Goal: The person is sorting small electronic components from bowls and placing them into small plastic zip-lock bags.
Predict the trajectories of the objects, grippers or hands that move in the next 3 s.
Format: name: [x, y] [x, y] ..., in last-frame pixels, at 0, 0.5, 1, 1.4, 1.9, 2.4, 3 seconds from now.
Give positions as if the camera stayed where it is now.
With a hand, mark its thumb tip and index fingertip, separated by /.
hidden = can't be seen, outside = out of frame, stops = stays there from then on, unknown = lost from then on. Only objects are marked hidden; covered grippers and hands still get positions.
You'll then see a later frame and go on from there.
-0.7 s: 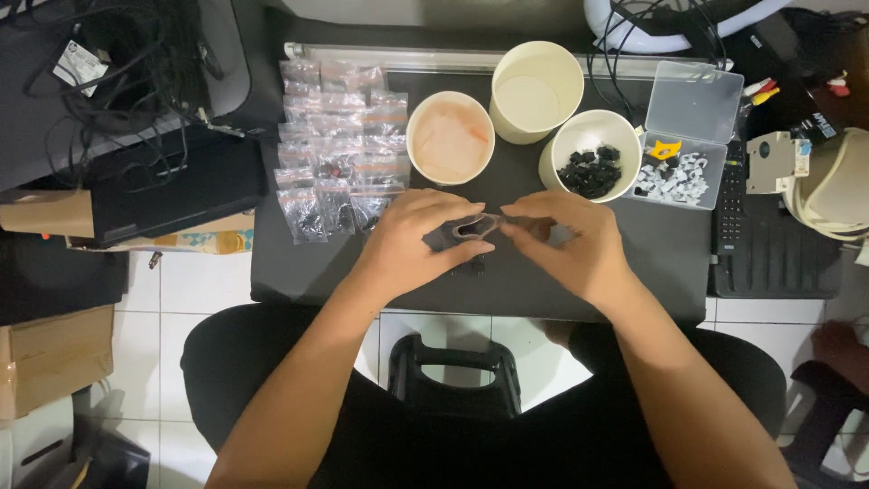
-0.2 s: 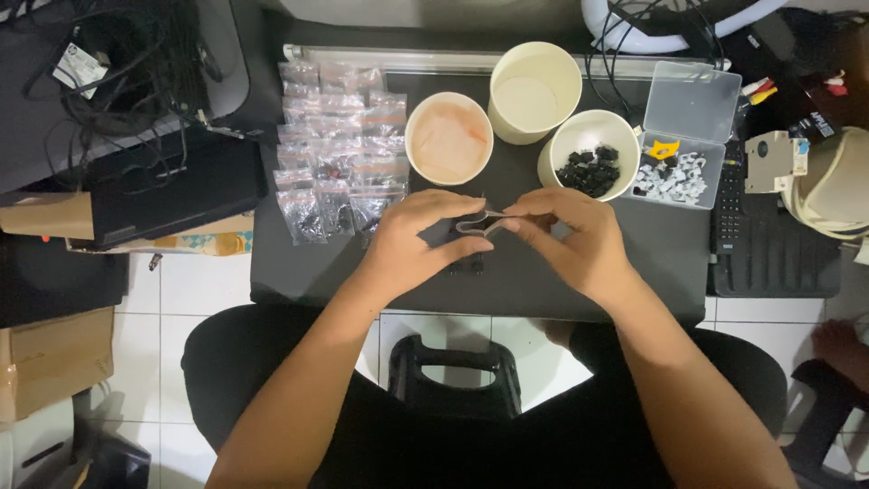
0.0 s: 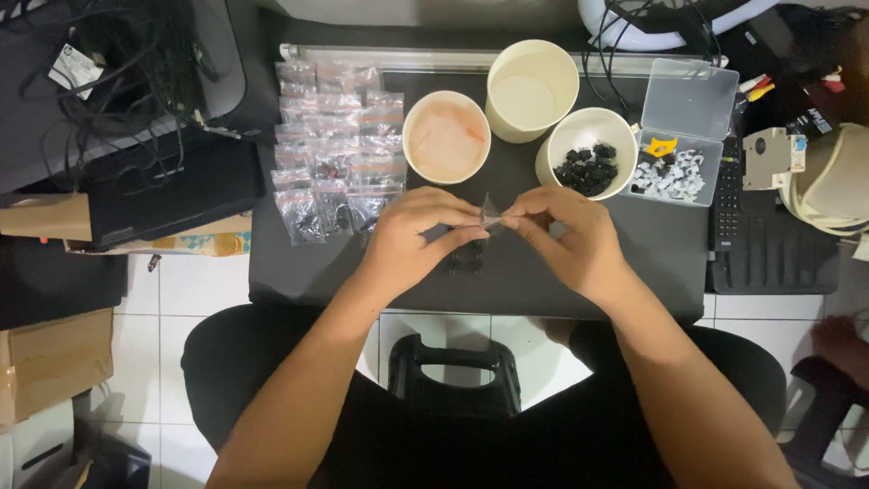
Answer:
left hand: [487, 233]/[484, 220] [488, 234]/[468, 216] [487, 215]/[481, 198] [469, 204]/[458, 187] [468, 199]/[464, 191] [485, 216]/[475, 190] [494, 219]/[497, 217]
right hand: [510, 217]/[510, 214] [488, 246]/[485, 220] [505, 218]/[502, 210] [509, 213]/[510, 203] [514, 205]/[514, 205] [510, 210]/[510, 205] [510, 217]/[508, 217]

